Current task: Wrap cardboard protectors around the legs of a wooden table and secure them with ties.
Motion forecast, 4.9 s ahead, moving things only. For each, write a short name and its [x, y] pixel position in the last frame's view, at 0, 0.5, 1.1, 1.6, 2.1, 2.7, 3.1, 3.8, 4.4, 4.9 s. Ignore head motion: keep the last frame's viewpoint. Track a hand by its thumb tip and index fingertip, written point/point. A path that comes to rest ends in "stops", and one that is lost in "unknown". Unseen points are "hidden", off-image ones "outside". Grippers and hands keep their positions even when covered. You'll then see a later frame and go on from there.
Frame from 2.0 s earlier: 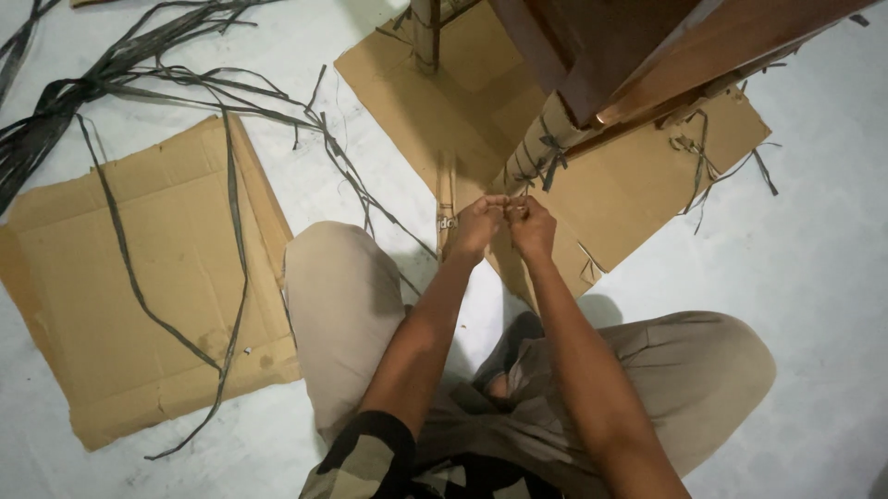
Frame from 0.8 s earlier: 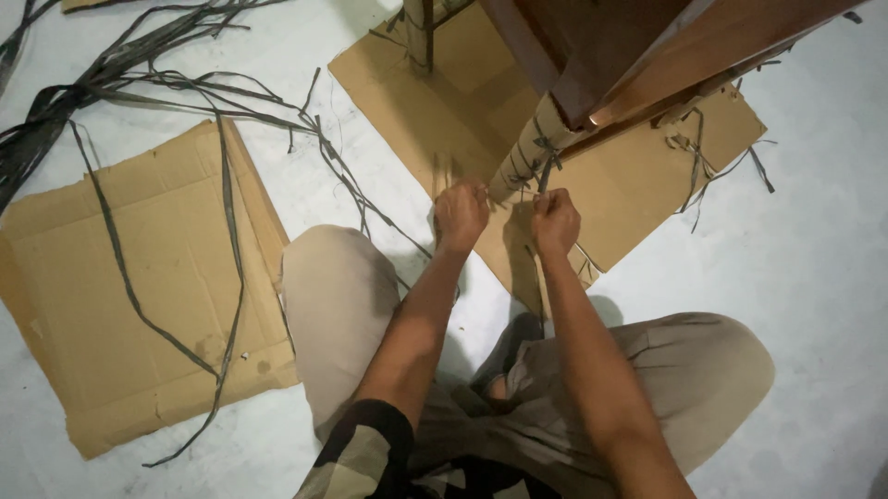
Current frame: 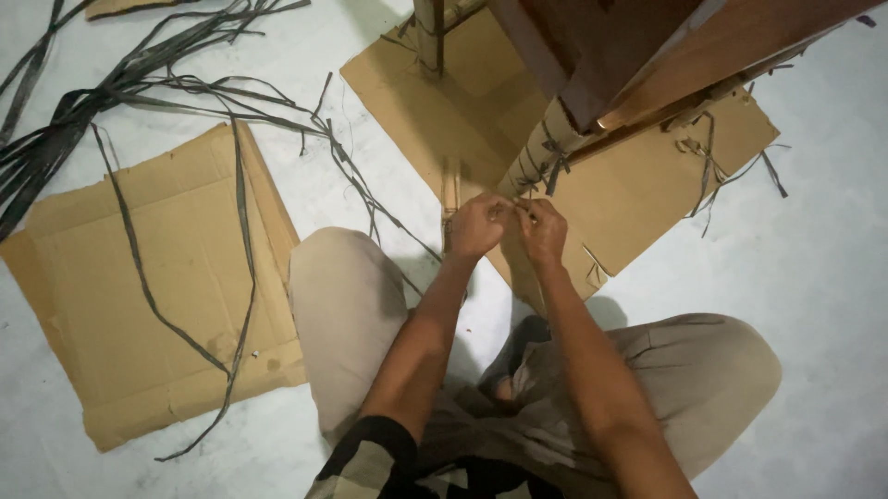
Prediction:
black plastic tie: [516, 202] [518, 197] [517, 195] [514, 199] [510, 199] [508, 190] [512, 193] [512, 187] [507, 179] [523, 191]
black plastic tie: hidden hidden hidden hidden hidden hidden hidden [538, 262] [532, 268] [554, 217]
left hand: [503, 209]/[510, 205] [508, 193]/[508, 200] [512, 197]/[512, 200] [504, 210]/[508, 199] [497, 206]/[502, 201] [480, 186]/[480, 202] [493, 189]/[492, 181] [494, 217]/[497, 213] [490, 212]/[490, 209] [480, 208]/[480, 195]
right hand: [518, 208]/[516, 203] [520, 210]/[516, 204] [524, 205]/[522, 200] [515, 211]/[513, 207] [511, 211]/[514, 209] [535, 207]/[537, 209] [523, 217]/[524, 222] [564, 232]/[559, 230] [535, 280]/[536, 279] [559, 223]/[554, 227]

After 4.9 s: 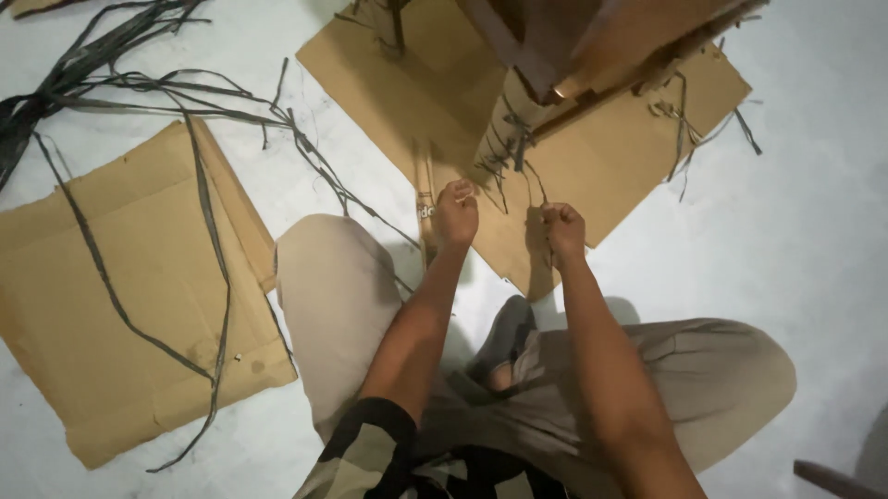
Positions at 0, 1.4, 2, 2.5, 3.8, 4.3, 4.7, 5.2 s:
black plastic tie: [544, 201] [522, 193] [521, 188] [520, 194] [509, 190] stops
left hand: [469, 197]/[468, 184] [489, 180]/[488, 177] [487, 191]/[485, 189] [511, 200]/[506, 199] [501, 204]/[498, 205] [489, 213]/[497, 204] [498, 203]/[500, 199] [498, 194]/[493, 198]
right hand: [550, 206]/[545, 211] [538, 184]/[527, 191] [534, 196]/[532, 199] [520, 208]/[513, 203] [504, 200]/[512, 196] [499, 200]/[504, 197] stops

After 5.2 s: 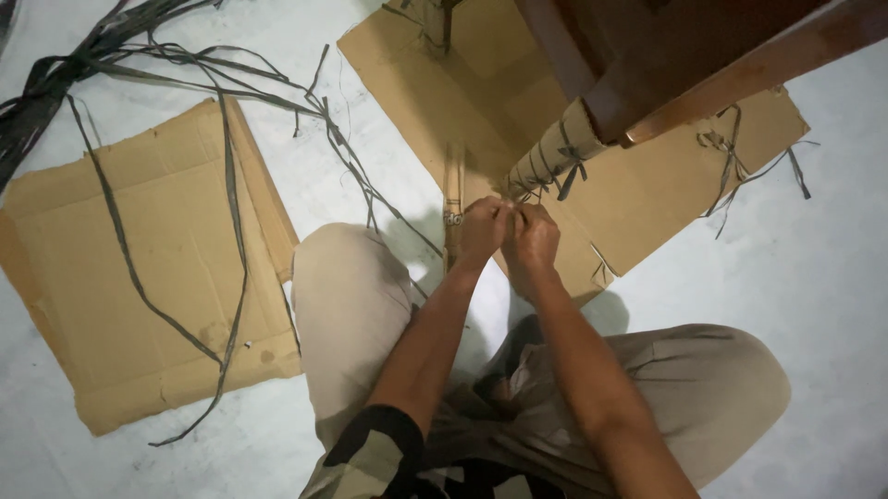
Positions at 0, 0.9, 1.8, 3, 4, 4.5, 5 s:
left hand: [511, 203]/[505, 206] [508, 204]/[507, 194] [492, 205]/[488, 202] [514, 215]/[516, 215] [509, 203]/[512, 202] [514, 205]/[515, 204] [513, 219]/[520, 227]
right hand: [512, 214]/[514, 211] [515, 211]/[513, 207] [542, 207]/[547, 210] [522, 211]/[529, 211] [523, 207]/[529, 208] [517, 216]/[520, 213] [528, 206]/[526, 207]

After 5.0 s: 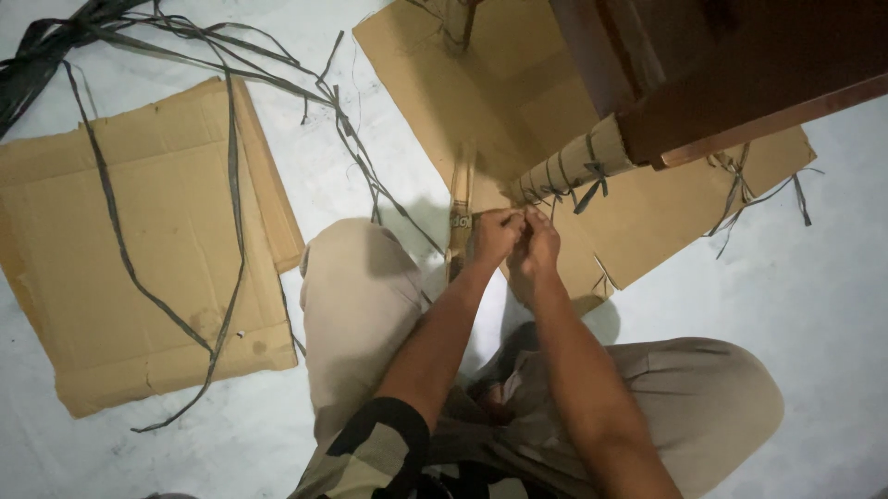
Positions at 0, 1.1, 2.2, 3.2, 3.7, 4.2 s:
wooden table: [705, 69] [705, 69] [705, 69] [705, 69] [705, 69] [734, 67]
black plastic tie: [536, 204] [539, 205] [532, 211] [531, 209] [545, 208] [573, 206]
left hand: [517, 217]/[523, 226] [520, 207]/[520, 208] [508, 200]/[510, 209] [515, 204]/[513, 201] [591, 119]/[572, 65] [723, 115]/[597, 40]
right hand: [532, 206]/[530, 207] [531, 210]/[534, 219] [528, 225]/[520, 231] [539, 232]/[536, 232] [717, 144]/[688, 133] outside/[827, 111]

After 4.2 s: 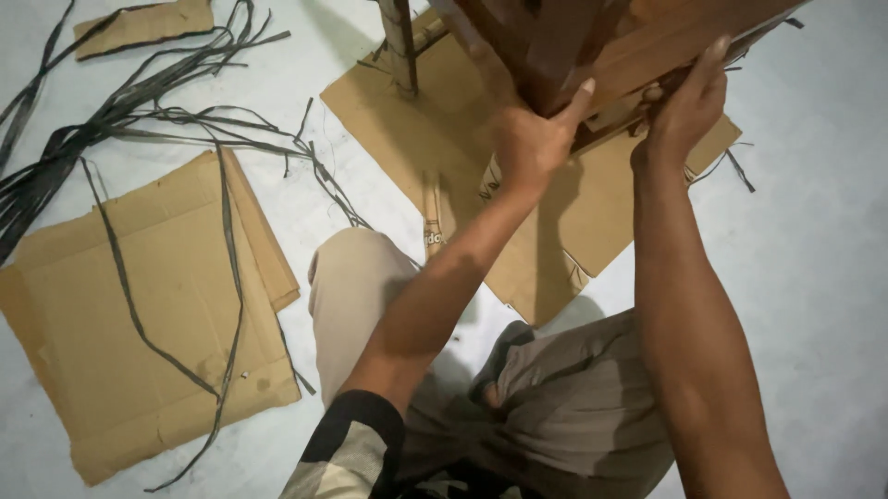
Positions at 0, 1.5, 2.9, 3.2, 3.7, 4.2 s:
wooden table: [597, 49] [621, 86] [597, 86] stops
large flat cardboard sheet: [534, 173] [541, 197] [530, 169] stops
folded cardboard strip: [433, 225] hidden [367, 182] [405, 207] [467, 241] [525, 191]
left hand: [585, 86]/[472, 49] [465, 76]/[457, 22] [388, 243]/[382, 238] [400, 256]/[399, 245] [485, 297]/[481, 289] [500, 226]/[506, 215]
right hand: [728, 49]/[686, 69] [606, 110]/[612, 125] [466, 266]/[470, 266] [476, 249]/[478, 249] [472, 247]/[475, 231] [543, 210]/[544, 199]

